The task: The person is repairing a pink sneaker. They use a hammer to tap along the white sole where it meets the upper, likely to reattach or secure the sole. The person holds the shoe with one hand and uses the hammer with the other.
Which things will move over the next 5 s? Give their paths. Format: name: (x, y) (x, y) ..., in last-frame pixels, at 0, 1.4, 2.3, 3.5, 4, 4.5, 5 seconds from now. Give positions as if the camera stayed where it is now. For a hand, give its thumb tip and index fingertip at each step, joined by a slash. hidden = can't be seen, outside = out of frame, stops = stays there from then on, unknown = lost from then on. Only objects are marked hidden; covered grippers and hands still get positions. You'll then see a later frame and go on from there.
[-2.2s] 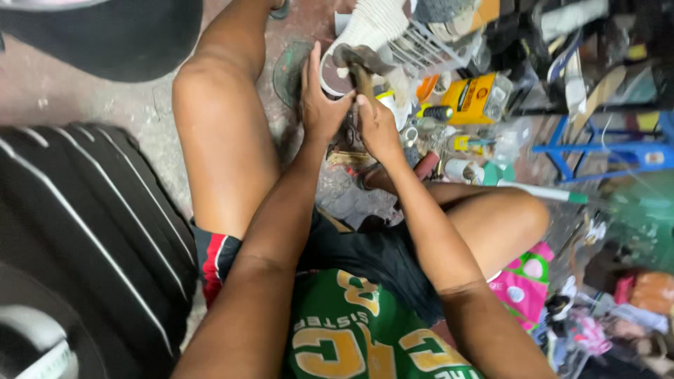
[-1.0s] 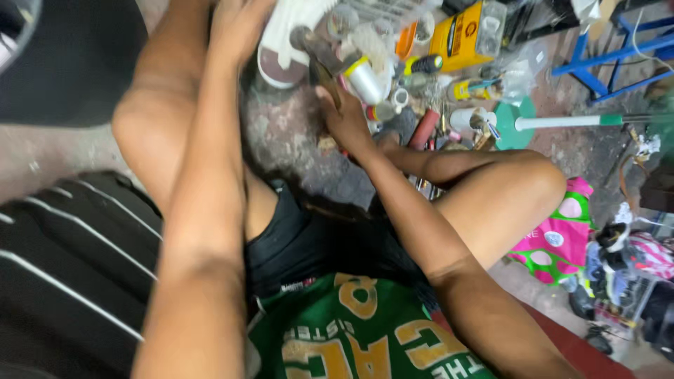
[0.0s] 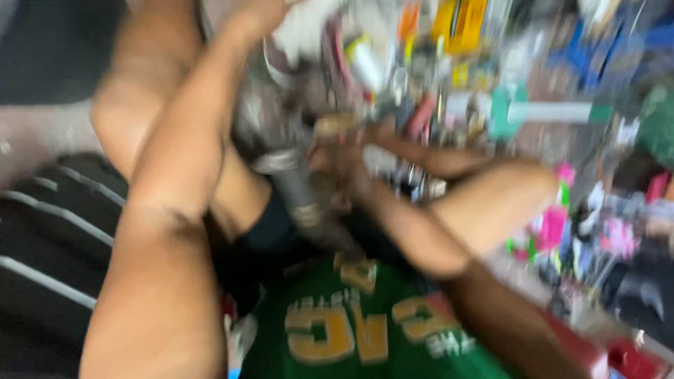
pink sneaker with white sole: (300, 34) (298, 56) (290, 27) (294, 33) (332, 55) (308, 24) (301, 44)
claw hammer with wooden handle: (303, 200) (354, 170) (308, 93) (291, 97) (311, 105) (412, 67) (339, 73)
left hand: (313, 31)/(297, 4) (301, 31)/(292, 4) (246, 46)/(242, 24) (287, 94)/(255, 72) (302, 98)/(276, 80) (313, 90)/(277, 71) (312, 101)/(261, 67)
right hand: (318, 167)/(311, 160) (321, 164)/(324, 158) (312, 109)/(312, 121) (306, 113)/(310, 125) (325, 111)/(322, 122) (363, 80)/(344, 101) (355, 90)/(341, 113)

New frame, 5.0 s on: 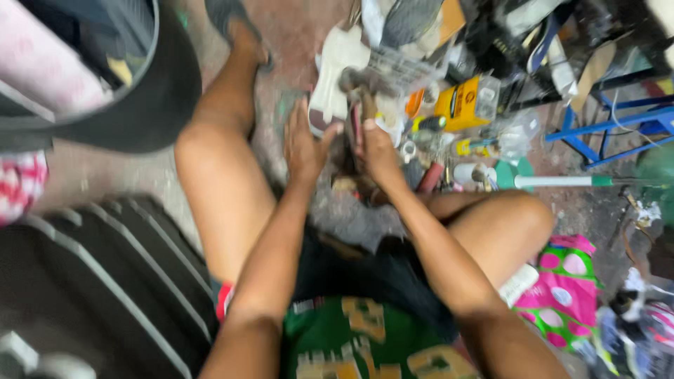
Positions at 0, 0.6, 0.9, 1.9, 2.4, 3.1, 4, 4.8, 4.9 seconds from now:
pink sneaker with white sole: (335, 79) (324, 89) (319, 78) (322, 92) (319, 91) (322, 101) (330, 111) (330, 116) (333, 110)
claw hammer with wooden handle: (364, 101) (477, 107) (364, 97) (432, 81) (425, 90) (356, 80) (370, 128) (379, 113) (347, 118)
left hand: (339, 124)/(300, 94) (337, 132)/(291, 100) (331, 134)/(288, 99) (329, 141)/(289, 114) (326, 139)/(289, 117) (333, 153)/(294, 120) (337, 150)/(299, 113) (339, 144)/(301, 110) (341, 145)/(301, 108)
right hand: (376, 115)/(364, 135) (426, 157)/(403, 153) (364, 130)/(359, 147) (419, 115)/(401, 124) (406, 121)/(386, 132) (376, 115)/(366, 129) (387, 129)/(378, 142) (385, 129)/(368, 137) (374, 120)/(360, 130)

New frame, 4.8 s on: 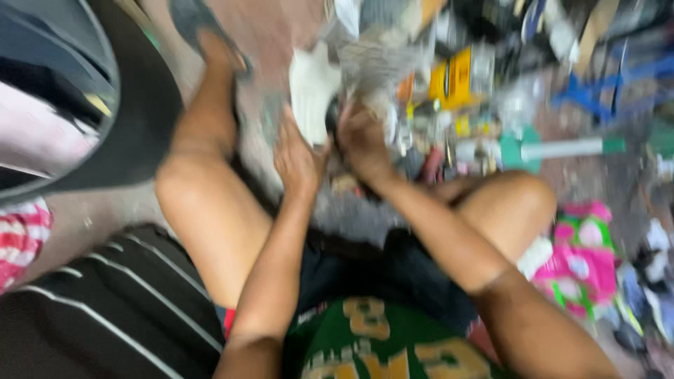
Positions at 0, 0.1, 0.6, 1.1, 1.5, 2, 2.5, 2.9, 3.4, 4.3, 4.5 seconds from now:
pink sneaker with white sole: (314, 99) (315, 93) (304, 79) (310, 85) (308, 80) (316, 86) (307, 74) (309, 74) (303, 91) (309, 94) (304, 90)
claw hammer with wooden handle: (360, 89) (328, 100) (352, 55) (379, 8) (525, 19) (371, 90) (600, 95) (439, 78) (462, 86) (360, 82) (451, 44)
left hand: (328, 128)/(282, 97) (330, 128)/(282, 96) (323, 115)/(273, 81) (322, 119)/(276, 85) (321, 119)/(276, 85) (326, 120)/(284, 83) (319, 114)/(275, 70) (322, 111)/(278, 67) (323, 117)/(271, 74) (321, 128)/(278, 85) (324, 127)/(267, 85)
right hand: (368, 107)/(352, 118) (356, 99)/(344, 111) (515, 67)/(472, 54) (365, 60)/(360, 62) (477, 44)/(441, 45) (356, 111)/(352, 122) (516, 111)/(466, 100) (403, 112)/(386, 122) (456, 108)/(436, 115) (365, 114)/(360, 116) (385, 98)/(379, 109)

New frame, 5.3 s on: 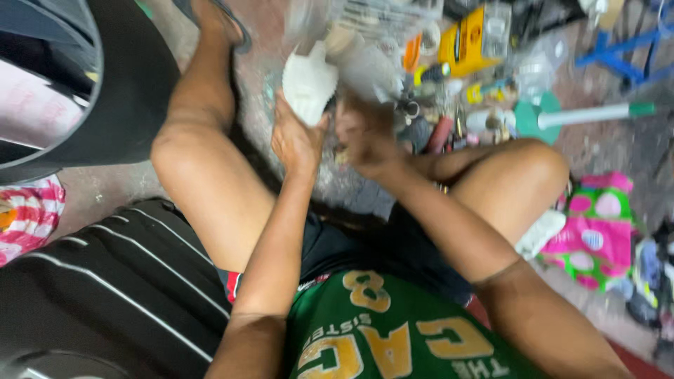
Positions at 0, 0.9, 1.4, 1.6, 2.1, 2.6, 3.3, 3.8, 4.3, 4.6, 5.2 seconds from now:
pink sneaker with white sole: (309, 84) (309, 101) (316, 96) (316, 94) (301, 92) (304, 82) (307, 47) (306, 33) (301, 72) (310, 85) (313, 99)
claw hammer with wooden handle: (345, 63) (392, 42) (340, 48) (349, 80) (548, 93) (343, 90) (464, 73) (368, 51) (541, 70) (478, 77) (362, 47)
left hand: (327, 118)/(277, 90) (324, 132)/(274, 103) (325, 131)/(281, 95) (325, 125)/(280, 90) (316, 124)/(268, 96) (318, 111)/(270, 77) (323, 80)/(267, 24) (326, 70)/(269, 11) (324, 87)/(272, 47) (331, 104)/(281, 60) (333, 117)/(285, 71)
right hand: (337, 116)/(334, 111) (366, 86)/(363, 98) (358, 94)/(352, 106) (343, 113)/(345, 114) (386, 107)/(380, 94) (348, 112)/(346, 123) (379, 87)/(373, 85) (368, 77)/(366, 69) (536, 87)/(495, 88) (411, 102)/(396, 102) (371, 90)/(369, 86)

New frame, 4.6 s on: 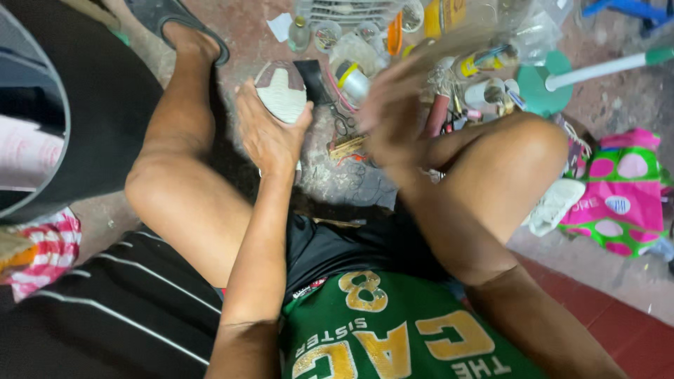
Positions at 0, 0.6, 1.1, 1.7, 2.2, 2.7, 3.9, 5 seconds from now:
pink sneaker with white sole: (281, 95) (288, 108) (283, 102) (287, 108) (280, 107) (277, 120) (279, 122) (268, 144)
claw hammer with wooden handle: (448, 47) (319, 45) (344, 41) (324, 88) (492, 12) (376, 54) (370, 102) (342, 109)
left hand: (308, 108)/(246, 77) (314, 120)/(252, 87) (317, 119)/(241, 87) (316, 130)/(235, 91) (307, 130)/(235, 94) (302, 138)/(236, 106) (306, 138)/(274, 92) (286, 139)/(259, 118)
right hand: (382, 91)/(368, 94) (340, 87)/(338, 83) (318, 91)/(321, 88) (341, 127)/(340, 117) (481, 61)/(432, 58) (342, 99)/(338, 102) (366, 127)/(355, 125) (338, 128)/(333, 132)

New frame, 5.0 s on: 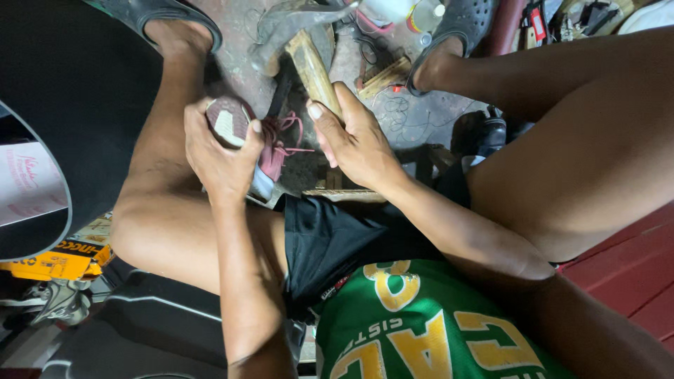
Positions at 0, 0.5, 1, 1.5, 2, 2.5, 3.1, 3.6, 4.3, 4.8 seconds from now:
pink sneaker with white sole: (240, 135) (241, 142) (245, 135) (263, 114) (266, 114) (265, 118) (260, 109) (245, 106) (244, 124) (248, 123)
claw hammer with wooden handle: (311, 68) (280, 88) (277, 65) (331, 32) (320, 47) (288, 74) (355, 74) (331, 70) (320, 78) (311, 85)
left hand: (260, 120)/(217, 104) (266, 135)/(221, 117) (273, 136)/(230, 119) (289, 122)/(249, 87) (291, 123)/(246, 82) (296, 127)/(196, 64) (290, 124)/(232, 67) (277, 114)/(219, 65) (272, 132)/(230, 86) (281, 128)/(234, 80)
right hand: (310, 103)/(309, 104) (297, 120)/(309, 110) (306, 114)/(309, 111) (338, 92)/(336, 89) (324, 101)/(327, 95) (314, 108)/(326, 90) (335, 114)/(331, 103) (331, 112)/(330, 106) (323, 121)/(329, 119) (314, 124)/(323, 130)

